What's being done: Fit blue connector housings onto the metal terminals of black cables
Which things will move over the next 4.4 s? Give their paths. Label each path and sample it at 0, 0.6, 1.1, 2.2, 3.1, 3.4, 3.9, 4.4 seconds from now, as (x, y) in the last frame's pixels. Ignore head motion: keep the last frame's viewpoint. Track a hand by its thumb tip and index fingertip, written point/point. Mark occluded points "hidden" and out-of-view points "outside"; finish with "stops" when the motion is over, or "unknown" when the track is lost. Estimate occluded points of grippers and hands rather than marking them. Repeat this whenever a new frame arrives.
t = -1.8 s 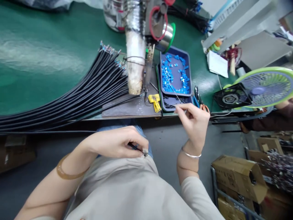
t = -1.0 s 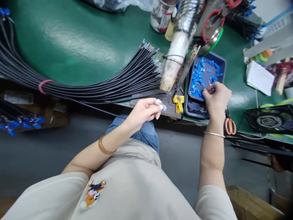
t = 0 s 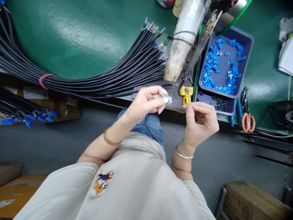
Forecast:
black cable: (105, 103) (82, 101) (102, 104) (110, 105) (110, 104) (109, 104) (109, 104) (111, 102)
small blue connector: (165, 99) (150, 99) (188, 109) (183, 102) (184, 104) (180, 104) (179, 99) (177, 95)
thin silver solder wire: hidden (178, 96) hidden hidden hidden hidden hidden (181, 103)
left hand: (170, 99)/(163, 99) (131, 75)/(136, 83) (171, 101)/(166, 103) (173, 106)/(168, 107) (170, 107)/(168, 105) (172, 106)/(168, 107) (172, 104)/(170, 106) (176, 98)/(172, 100)
right hand: (188, 107)/(190, 108) (151, 106)/(150, 109) (187, 111)/(190, 114) (180, 108)/(180, 106) (185, 109)/(185, 108) (180, 110)/(181, 112) (182, 109)/(183, 109) (180, 106)/(181, 110)

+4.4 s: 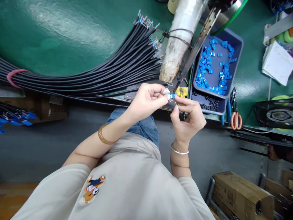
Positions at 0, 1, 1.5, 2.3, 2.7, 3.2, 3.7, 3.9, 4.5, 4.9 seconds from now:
thin silver solder wire: (176, 105) (175, 99) (175, 99) (176, 99) (175, 98) (175, 101) hidden hidden hidden hidden
left hand: (172, 100)/(167, 101) (172, 96)/(169, 98) (169, 97)/(168, 100) (169, 99)/(168, 100) (168, 100)/(168, 99) (167, 100)/(166, 101) (169, 104)/(166, 106) (169, 105)/(166, 106) (168, 103)/(166, 108) (169, 101)/(166, 104)
right hand: (175, 107)/(176, 112) (176, 103)/(176, 107) (176, 103)/(176, 107) (176, 103)/(177, 107) (176, 102)/(176, 105) (177, 103)/(178, 106) (175, 108)/(175, 110) (174, 109)/(174, 111) (176, 106)/(175, 105) (176, 103)/(176, 103)

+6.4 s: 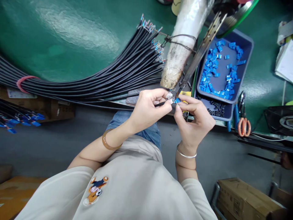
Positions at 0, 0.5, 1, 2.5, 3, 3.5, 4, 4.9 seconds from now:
black cable: (105, 108) (105, 107) (106, 108) (106, 108) (99, 115) (96, 119) (97, 116) (98, 115)
small blue connector: (178, 101) (177, 102) (177, 102) (176, 103) (173, 141) (174, 118) (175, 116) (176, 113)
thin silver solder wire: hidden hidden (187, 117) (185, 117) (207, 122) hidden hidden hidden
left hand: (170, 103)/(170, 106) (170, 104)/(169, 107) (170, 105)/(170, 106) (170, 105)/(170, 108) (166, 138)/(158, 141) (166, 124)/(165, 122) (167, 121)/(166, 124) (166, 118)/(169, 118)
right hand: (177, 108)/(178, 110) (177, 108)/(177, 111) (177, 108)/(177, 111) (176, 109)/(177, 113) (246, 137)/(238, 135) (177, 114)/(175, 119) (173, 119)/(171, 118) (173, 119)/(173, 122)

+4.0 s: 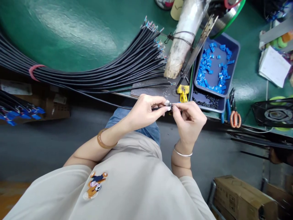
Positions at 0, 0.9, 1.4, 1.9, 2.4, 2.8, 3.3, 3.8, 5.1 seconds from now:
black cable: (106, 103) (107, 102) (106, 103) (105, 101) (106, 101) (111, 99) (115, 97) stops
small blue connector: (176, 104) (177, 101) (175, 105) (176, 104) (176, 100) (176, 94) (178, 89) stops
thin silver solder wire: hidden hidden hidden hidden (194, 108) (176, 99) (179, 94) stops
left hand: (169, 109)/(168, 112) (168, 106)/(170, 107) (168, 111)/(166, 113) (171, 106)/(168, 109) (171, 103)/(168, 105) (173, 97)/(169, 100) (176, 91)/(171, 94) (176, 90)/(173, 93) (177, 93)/(172, 95)
right hand: (174, 107)/(173, 106) (174, 107)/(174, 111) (185, 101)/(180, 102) (175, 107)/(176, 102) (205, 108)/(212, 102) (177, 103)/(177, 105) (180, 97)/(181, 100) (181, 97)/(181, 99) (179, 99)/(180, 100)

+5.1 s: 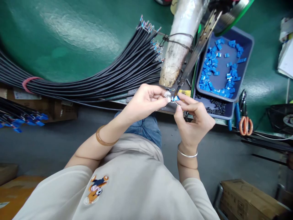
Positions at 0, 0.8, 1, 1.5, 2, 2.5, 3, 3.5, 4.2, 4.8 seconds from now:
small blue connector: (176, 98) (176, 99) (176, 99) (177, 100) (177, 99) (175, 101) (175, 100) (178, 109) (174, 108) (178, 99)
left hand: (174, 102)/(169, 105) (171, 101)/(169, 105) (171, 101)/(168, 105) (171, 102)/(169, 106) (172, 102)/(169, 106) (172, 103)/(168, 107) (169, 102)/(167, 107) (169, 112)/(169, 114) (171, 110)/(168, 114) (174, 100)/(169, 106)
right hand: (177, 108)/(178, 110) (177, 108)/(177, 111) (177, 108)/(178, 111) (177, 108)/(177, 110) (176, 107)/(176, 108) (176, 108)/(175, 110) (175, 109)/(176, 112) (185, 113)/(185, 108) (192, 117)/(199, 113) (177, 108)/(178, 109)

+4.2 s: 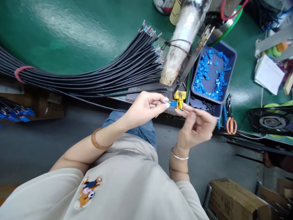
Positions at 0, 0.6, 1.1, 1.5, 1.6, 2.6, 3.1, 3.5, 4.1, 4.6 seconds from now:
black cable: (101, 107) (106, 103) (106, 105) (105, 107) (104, 106) (101, 113) stops
black cable: (124, 94) (124, 94) (124, 94) (124, 94) (124, 94) (97, 116) (105, 109) (105, 109) (103, 109) (102, 108)
small blue connector: (173, 105) (177, 96) (174, 102) (166, 124) (166, 119) (165, 132) stops
thin silver solder wire: hidden (175, 101) (193, 108) (212, 115) (217, 117) (197, 95) (188, 85) (189, 85) (187, 86) (186, 88)
left hand: (170, 107)/(167, 110) (172, 97)/(168, 103) (171, 103)/(168, 108) (159, 125)/(160, 123) (153, 106)/(154, 106) (164, 113)/(158, 114) (170, 116)/(162, 124) (172, 117)/(161, 125) (169, 113)/(166, 113) (167, 112)/(164, 112)
right hand: (188, 114)/(194, 109) (175, 106)/(176, 106) (175, 109)/(177, 110) unknown

